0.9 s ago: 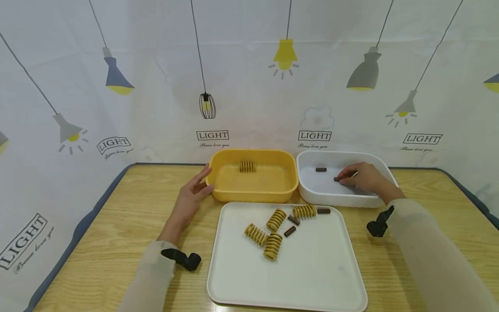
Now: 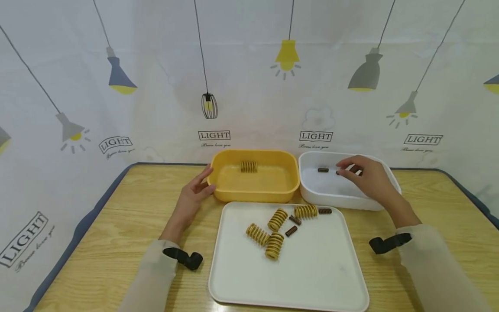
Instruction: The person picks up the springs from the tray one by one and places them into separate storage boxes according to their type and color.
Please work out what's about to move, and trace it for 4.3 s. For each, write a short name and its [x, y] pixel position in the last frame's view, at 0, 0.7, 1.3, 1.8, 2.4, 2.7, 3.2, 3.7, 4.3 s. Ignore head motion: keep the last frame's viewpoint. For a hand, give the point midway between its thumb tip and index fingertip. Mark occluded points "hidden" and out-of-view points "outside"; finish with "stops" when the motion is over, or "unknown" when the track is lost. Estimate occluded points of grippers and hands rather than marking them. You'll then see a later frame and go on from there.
large yellow spring: [274, 246] [274, 246] [274, 246] [274, 246] [279, 248] [283, 251] stops
right hand: [334, 170] [299, 202] [283, 234] [279, 239] [278, 245] [282, 248] stops

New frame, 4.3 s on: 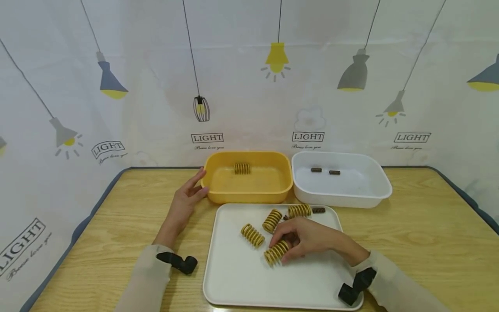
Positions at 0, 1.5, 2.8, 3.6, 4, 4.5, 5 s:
large yellow spring: [277, 252] [281, 223] [274, 185] [272, 171] [270, 165] [269, 161] [264, 166]
right hand: [276, 249] [280, 222] [273, 187] [270, 171] [268, 165] [267, 163] [262, 166]

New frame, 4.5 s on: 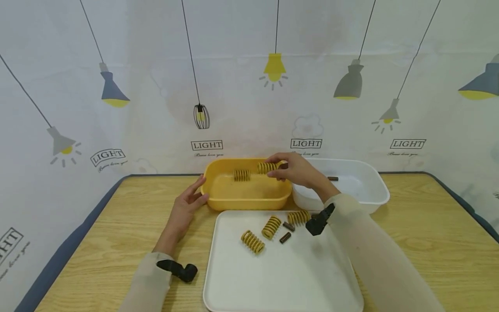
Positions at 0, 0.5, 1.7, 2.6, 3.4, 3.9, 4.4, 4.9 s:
large yellow spring: [268, 167] [263, 172] [255, 177] [257, 182] [257, 182] [258, 175] stops
right hand: [266, 169] [261, 172] [253, 176] [256, 180] [256, 182] [257, 167] [256, 175] [258, 200]

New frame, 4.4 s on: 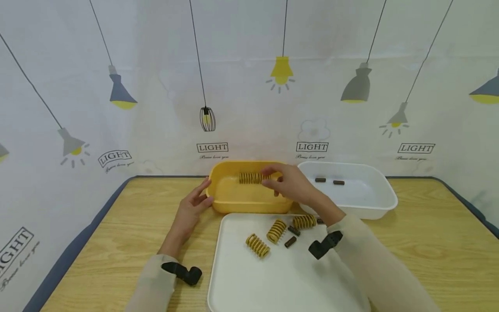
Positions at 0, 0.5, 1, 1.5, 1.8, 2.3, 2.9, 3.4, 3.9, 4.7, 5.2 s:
large yellow spring: [257, 245] [257, 245] [257, 245] [257, 245] [256, 246] [257, 253] [256, 255] [256, 254] [253, 236] [242, 198] [238, 189]
right hand: [261, 178] [263, 203] [260, 230] [256, 239] [256, 243] [257, 249] [256, 252] [256, 250] [253, 233] [243, 199] [238, 189]

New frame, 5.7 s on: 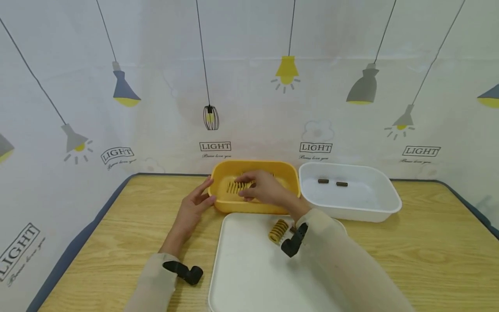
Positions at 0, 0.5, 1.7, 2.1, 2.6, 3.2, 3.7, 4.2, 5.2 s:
right hand: [237, 187] [238, 186] [241, 185] [244, 180] [242, 178] [264, 182] [302, 203] [330, 220] [324, 223]

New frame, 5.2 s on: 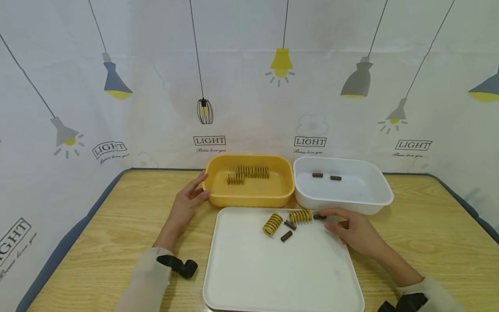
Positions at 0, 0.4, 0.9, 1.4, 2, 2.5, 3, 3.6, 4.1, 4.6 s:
small brown spring: [320, 217] [319, 216] [319, 219] [321, 226] [321, 228] [322, 230] [322, 230] [326, 220] [330, 202] [322, 188]
right hand: [318, 216] [319, 216] [315, 217] [318, 222] [317, 224] [317, 227] [316, 227] [322, 218] [326, 201] [318, 188]

